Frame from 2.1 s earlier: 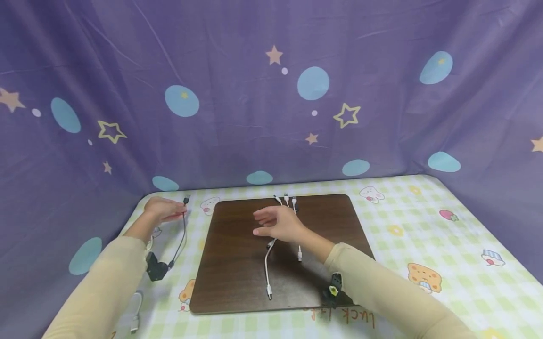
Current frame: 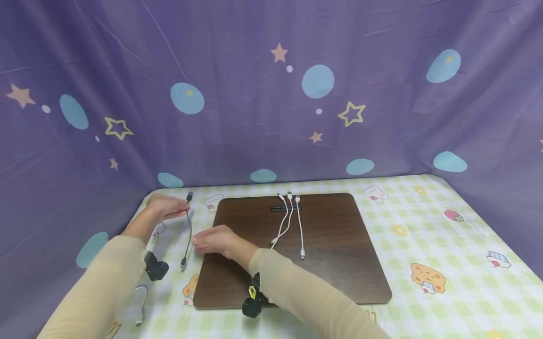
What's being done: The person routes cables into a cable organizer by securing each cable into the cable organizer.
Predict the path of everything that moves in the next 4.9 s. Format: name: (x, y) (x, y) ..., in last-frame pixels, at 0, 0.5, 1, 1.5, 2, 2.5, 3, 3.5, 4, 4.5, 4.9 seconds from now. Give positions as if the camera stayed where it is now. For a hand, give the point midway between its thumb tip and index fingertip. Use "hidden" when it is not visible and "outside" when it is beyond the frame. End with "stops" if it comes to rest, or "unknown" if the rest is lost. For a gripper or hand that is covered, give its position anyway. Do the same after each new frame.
short black cable: (190, 232) (200, 227) (216, 224) (237, 220) (254, 219) (268, 216) (281, 215) (285, 220) (284, 221) stops
left hand: (182, 204) (192, 202) (208, 200) (227, 197) (246, 196) (260, 191) (270, 193) (275, 197) (275, 199) (268, 198) (251, 196)
right hand: (187, 240) (191, 240) (210, 237) (231, 232) (248, 231) (262, 232) (277, 234) (281, 239) (282, 242) (282, 239) (274, 235)

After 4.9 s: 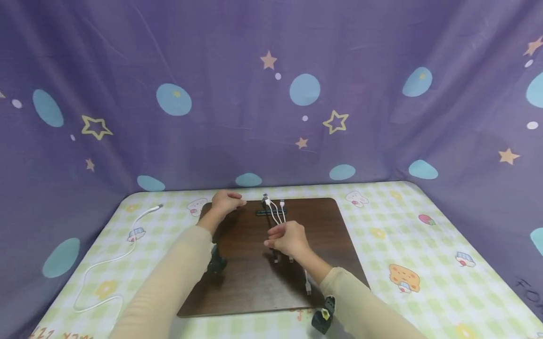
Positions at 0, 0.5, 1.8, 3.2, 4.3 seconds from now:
long white cable: (95, 266) (95, 266) (118, 321) (129, 280) (154, 257)
left hand: (237, 200) (214, 199) (146, 208) (149, 208) (178, 203)
right hand: (260, 239) (243, 241) (204, 251) (182, 253) (178, 250)

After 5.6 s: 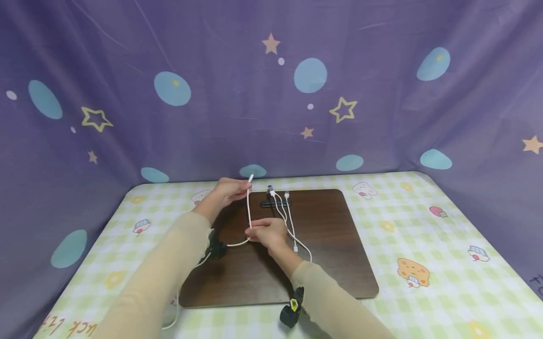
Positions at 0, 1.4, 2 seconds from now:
long white cable: (209, 253) (240, 250) (241, 254)
left hand: (245, 184) (260, 197) (260, 197)
right hand: (241, 228) (264, 234) (263, 236)

